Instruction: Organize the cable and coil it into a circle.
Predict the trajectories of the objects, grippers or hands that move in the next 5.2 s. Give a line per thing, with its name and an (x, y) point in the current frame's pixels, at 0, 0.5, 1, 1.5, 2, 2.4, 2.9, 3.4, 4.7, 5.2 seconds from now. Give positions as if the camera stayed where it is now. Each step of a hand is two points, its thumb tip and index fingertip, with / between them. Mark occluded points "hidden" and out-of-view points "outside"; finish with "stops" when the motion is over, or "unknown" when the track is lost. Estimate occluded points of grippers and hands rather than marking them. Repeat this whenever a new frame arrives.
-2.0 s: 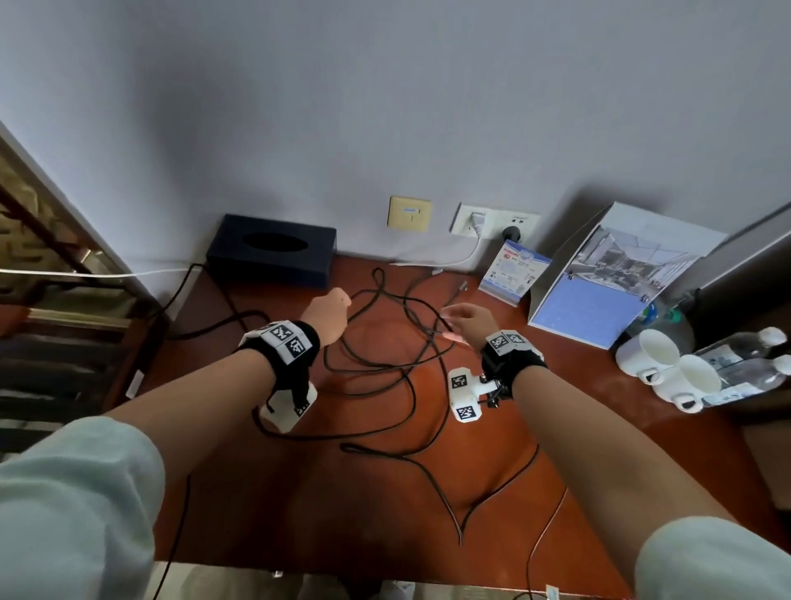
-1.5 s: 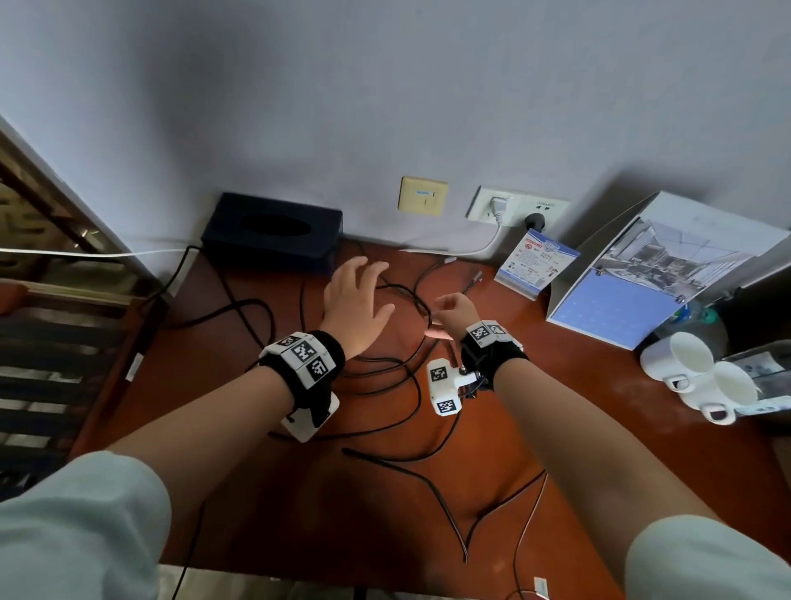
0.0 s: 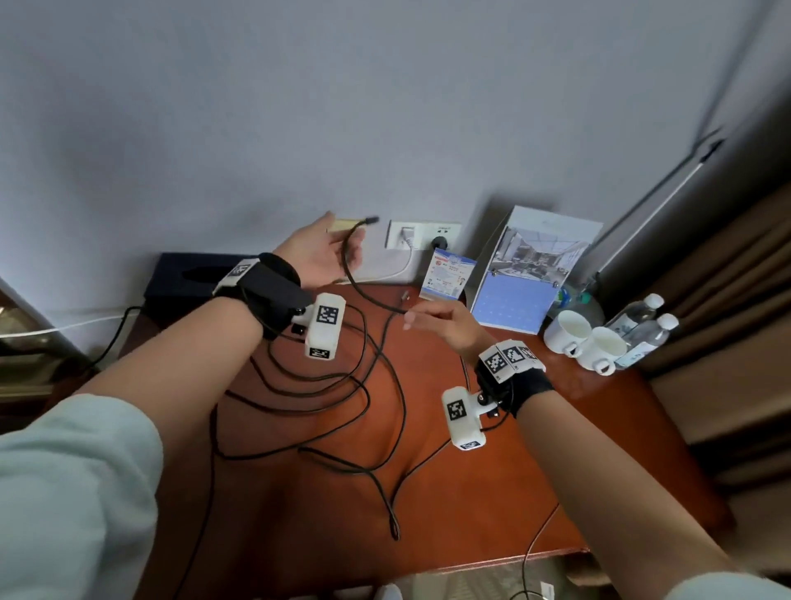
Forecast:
black cable: (386, 324) (341, 324) (363, 308) (404, 299) (400, 304) (419, 291) (426, 284) (418, 336) (399, 290) (423, 238)
left hand: (335, 216)/(363, 234) (392, 225)/(401, 253) (384, 249)/(377, 266) (393, 246)/(392, 255) (407, 219)/(407, 224) (396, 210)/(400, 210) (416, 278)/(422, 283) (431, 301)/(432, 268) (406, 212)/(404, 236) (403, 185)/(415, 203)
right hand: (405, 315)/(403, 324) (442, 239)/(451, 222) (434, 231)/(438, 231) (429, 248)/(417, 266) (434, 249)/(431, 246) (421, 273)/(423, 281) (452, 270)/(462, 265) (411, 282)/(428, 298) (424, 202)/(420, 230) (476, 177)/(477, 211)

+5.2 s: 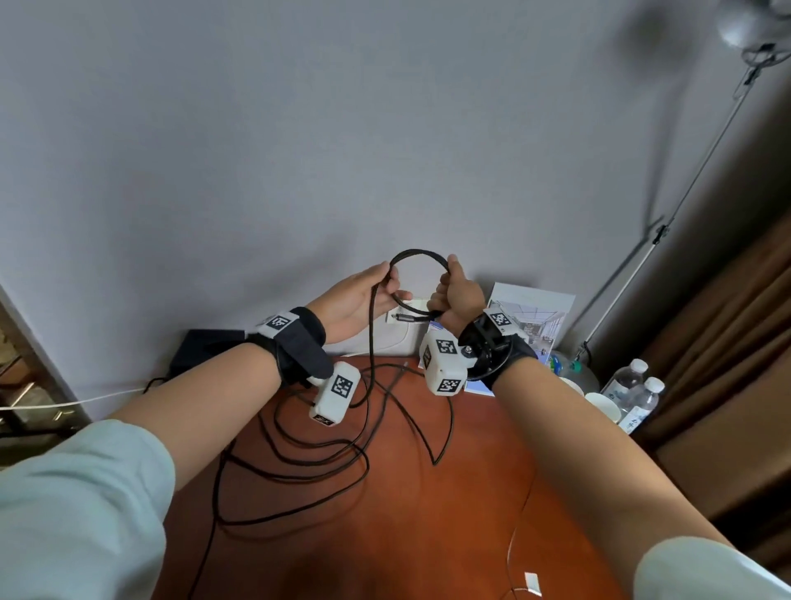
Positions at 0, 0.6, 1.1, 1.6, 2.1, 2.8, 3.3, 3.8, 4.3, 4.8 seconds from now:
black cable: (405, 303) (414, 293) (394, 310) (401, 305) (412, 303) (421, 303) (404, 323) (403, 340) (399, 331) (374, 353)
left hand: (388, 263)/(398, 277) (394, 266)/(414, 266) (385, 255)/(403, 274) (392, 281)/(391, 291) (393, 277)/(400, 273) (405, 292)/(411, 305) (398, 285)/(392, 303) (396, 298)/(402, 311) (386, 292)/(380, 316) (372, 318)/(367, 335)
right hand: (448, 257)/(449, 283) (442, 292)/(439, 303) (411, 254)/(422, 281) (435, 263)/(439, 287) (448, 272)/(449, 294) (450, 263)/(464, 291) (420, 278)/(421, 280) (411, 266)/(409, 288) (433, 287)/(421, 304) (398, 304)/(392, 335)

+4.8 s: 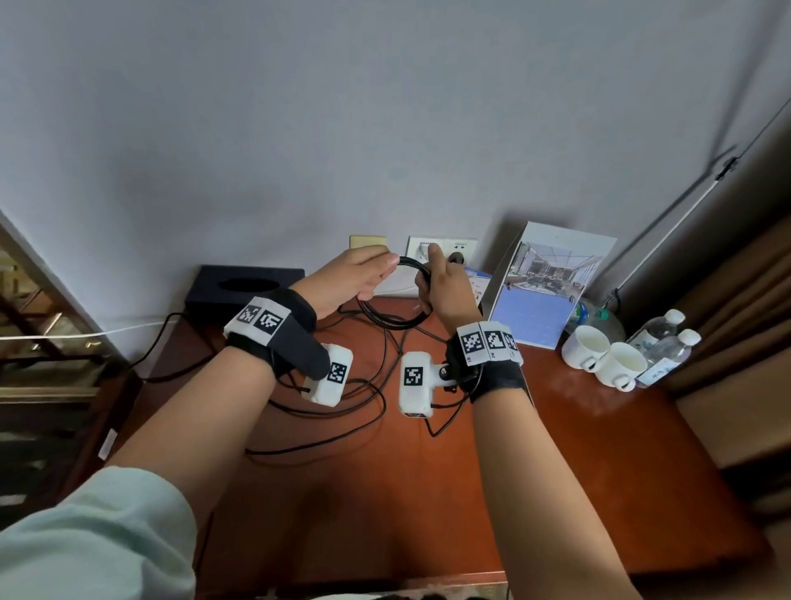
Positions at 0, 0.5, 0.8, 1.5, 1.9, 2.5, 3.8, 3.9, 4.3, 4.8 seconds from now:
black cable: (397, 297) (408, 304) (415, 292) (441, 275) (428, 286) (417, 304) (408, 320) (406, 321) (404, 332) (402, 323)
left hand: (396, 259)/(389, 278) (407, 258)/(401, 296) (410, 255)/(405, 284) (418, 253)/(411, 284) (409, 239)/(393, 274) (433, 253)/(415, 289) (423, 274)/(409, 290) (422, 279)/(405, 292) (404, 298)/(407, 300) (412, 290)/(406, 306)
right hand: (425, 243)/(417, 279) (427, 237)/(443, 281) (447, 242)/(456, 281) (484, 242)/(476, 272) (463, 265)/(456, 287) (453, 242)/(443, 282) (430, 231)/(440, 288) (413, 240)/(435, 292) (398, 267)/(426, 303) (423, 267)/(427, 299)

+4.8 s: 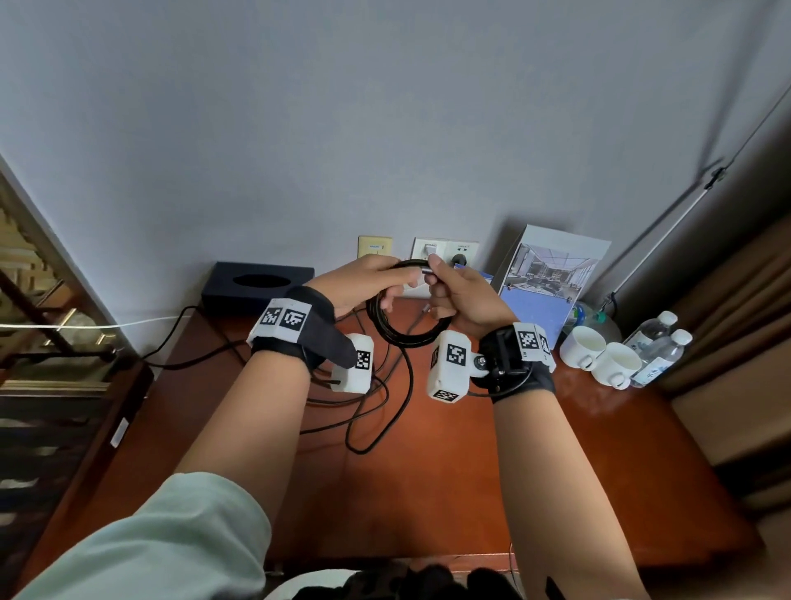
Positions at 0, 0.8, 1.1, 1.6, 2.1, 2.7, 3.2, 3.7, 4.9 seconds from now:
black cable: (409, 306) (423, 295) (432, 293) (430, 256) (425, 229) (411, 242) (401, 273) (419, 256) (431, 223)
left hand: (420, 275)/(414, 289) (442, 252)/(427, 274) (428, 270)/(423, 298) (427, 239)/(428, 249) (405, 213)/(403, 253) (396, 202)/(379, 235) (417, 229)/(393, 260) (399, 248)/(410, 269) (406, 229)/(415, 245)
right hand: (429, 255)/(433, 283) (437, 230)/(440, 269) (437, 232)/(456, 270) (453, 206)/(463, 245) (472, 210)/(456, 240) (443, 239)/(430, 257) (415, 207)/(431, 254) (428, 202)/(460, 236) (482, 210)/(466, 248)

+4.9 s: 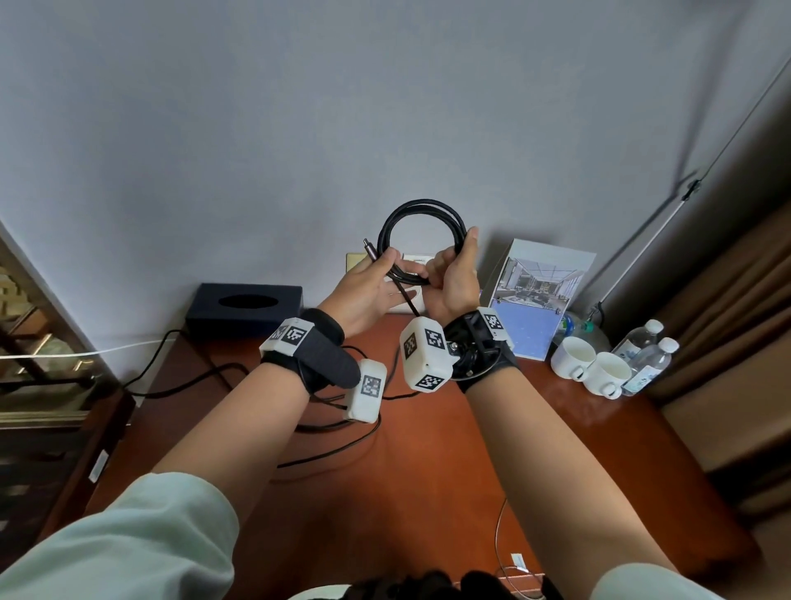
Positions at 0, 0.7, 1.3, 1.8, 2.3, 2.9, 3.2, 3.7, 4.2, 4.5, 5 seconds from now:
black cable: (420, 244) (395, 289) (384, 319) (393, 286) (400, 265) (402, 254) (402, 257) (387, 266) (394, 278) (403, 265) (406, 259)
left hand: (396, 251)/(406, 267) (383, 255)/(374, 271) (392, 275)/(394, 291) (379, 261)/(377, 295) (375, 235)/(391, 256) (369, 247)/(384, 231) (373, 230)/(376, 256) (372, 232)/(360, 253) (392, 240)/(389, 272) (391, 258)/(405, 283) (373, 239)/(379, 261)
right hand: (471, 230)/(456, 268) (415, 215)/(410, 271) (386, 231)/(392, 289) (418, 230)/(415, 254) (435, 257)/(440, 261) (447, 243)/(433, 249) (439, 257)/(435, 263) (431, 225)/(404, 257) (397, 219)/(415, 251) (436, 224)/(440, 247) (446, 236)/(447, 253)

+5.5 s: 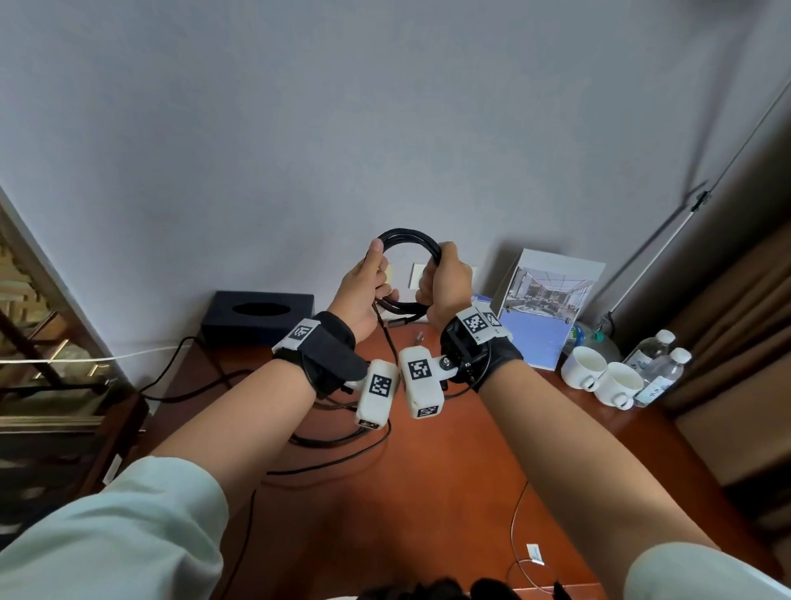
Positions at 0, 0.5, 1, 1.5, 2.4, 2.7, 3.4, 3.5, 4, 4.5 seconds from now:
black cable: (407, 273) (404, 297) (417, 285) (420, 283) (402, 328) (403, 327) (399, 333) (399, 330) (406, 312) (416, 320)
left hand: (379, 239)/(383, 270) (401, 255)/(393, 283) (382, 253)/(411, 283) (393, 255)/(398, 282) (421, 295)/(408, 305) (427, 308)/(412, 310) (416, 303)/(391, 319) (419, 304)/(394, 319) (407, 279)/(402, 295) (418, 288)/(421, 304)
right hand: (436, 257)/(437, 273) (418, 239)/(419, 278) (444, 246)/(461, 268) (455, 266)/(462, 280) (389, 268)/(427, 300) (395, 277)/(428, 304) (385, 278)/(410, 311) (394, 275)/(403, 308) (409, 267)/(422, 299) (408, 256)/(410, 283)

